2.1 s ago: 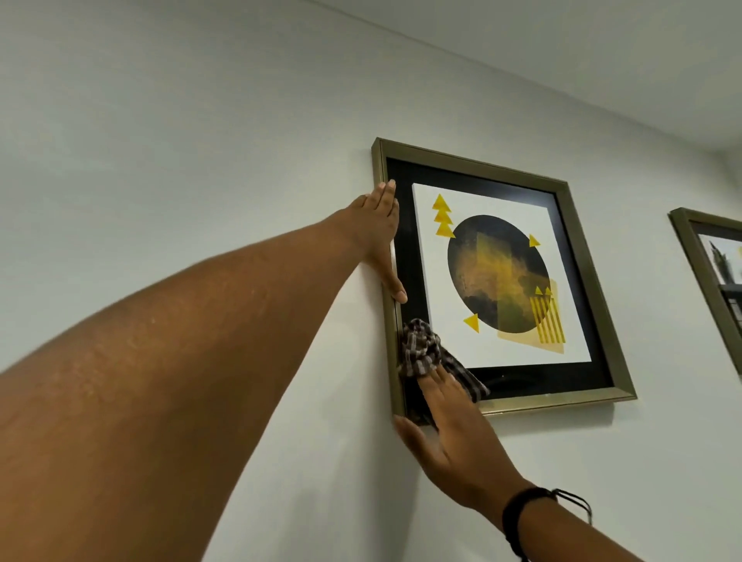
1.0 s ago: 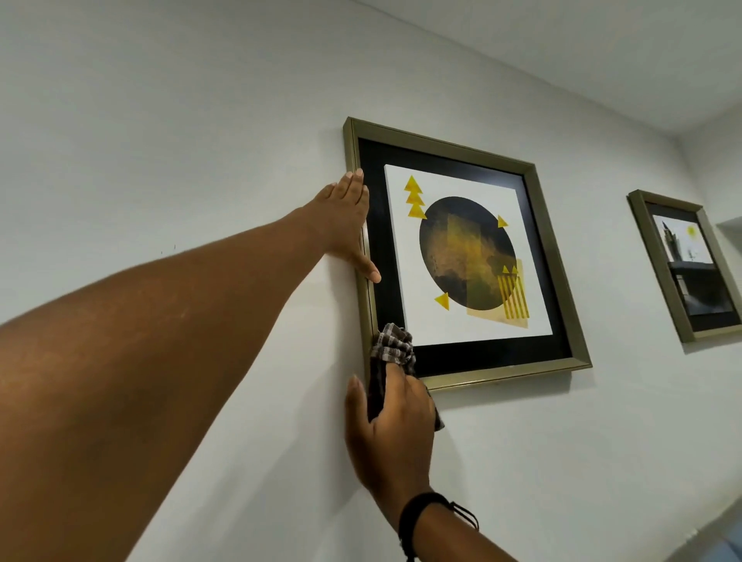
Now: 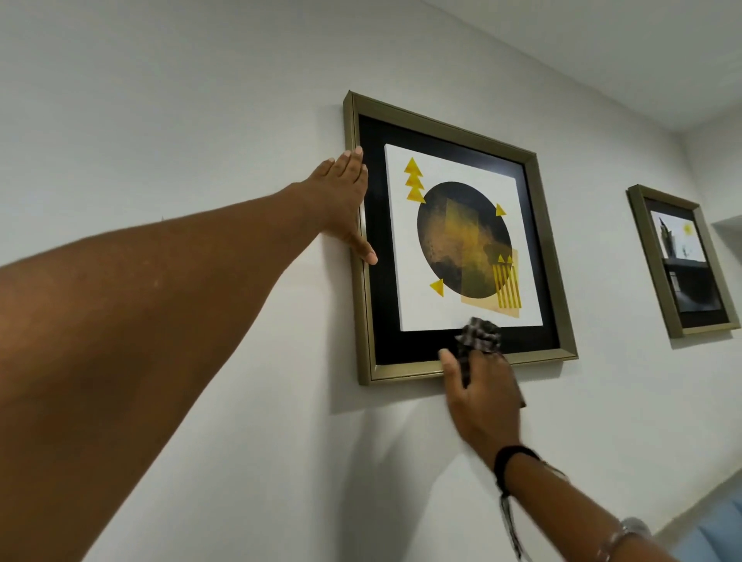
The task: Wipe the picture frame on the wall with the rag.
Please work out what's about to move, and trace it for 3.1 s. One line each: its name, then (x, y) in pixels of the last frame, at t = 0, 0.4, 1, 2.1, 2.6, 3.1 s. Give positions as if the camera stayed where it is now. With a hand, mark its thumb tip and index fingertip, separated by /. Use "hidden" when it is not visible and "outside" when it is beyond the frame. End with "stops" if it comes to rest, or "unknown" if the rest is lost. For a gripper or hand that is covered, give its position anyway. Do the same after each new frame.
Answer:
dark checkered rag: (481, 345) (382, 344) (382, 357) (384, 275) (379, 205) (381, 306)
left hand: (375, 260)/(364, 161) (375, 260)/(362, 161) (374, 260)/(364, 165) (365, 217)/(364, 163) (351, 203)/(364, 159) (369, 235)/(364, 182)
right hand: (448, 351)/(460, 360) (347, 352)/(356, 362) (360, 390)/(375, 384) (331, 304)/(376, 266) (338, 240)/(370, 197) (365, 340)/(372, 309)

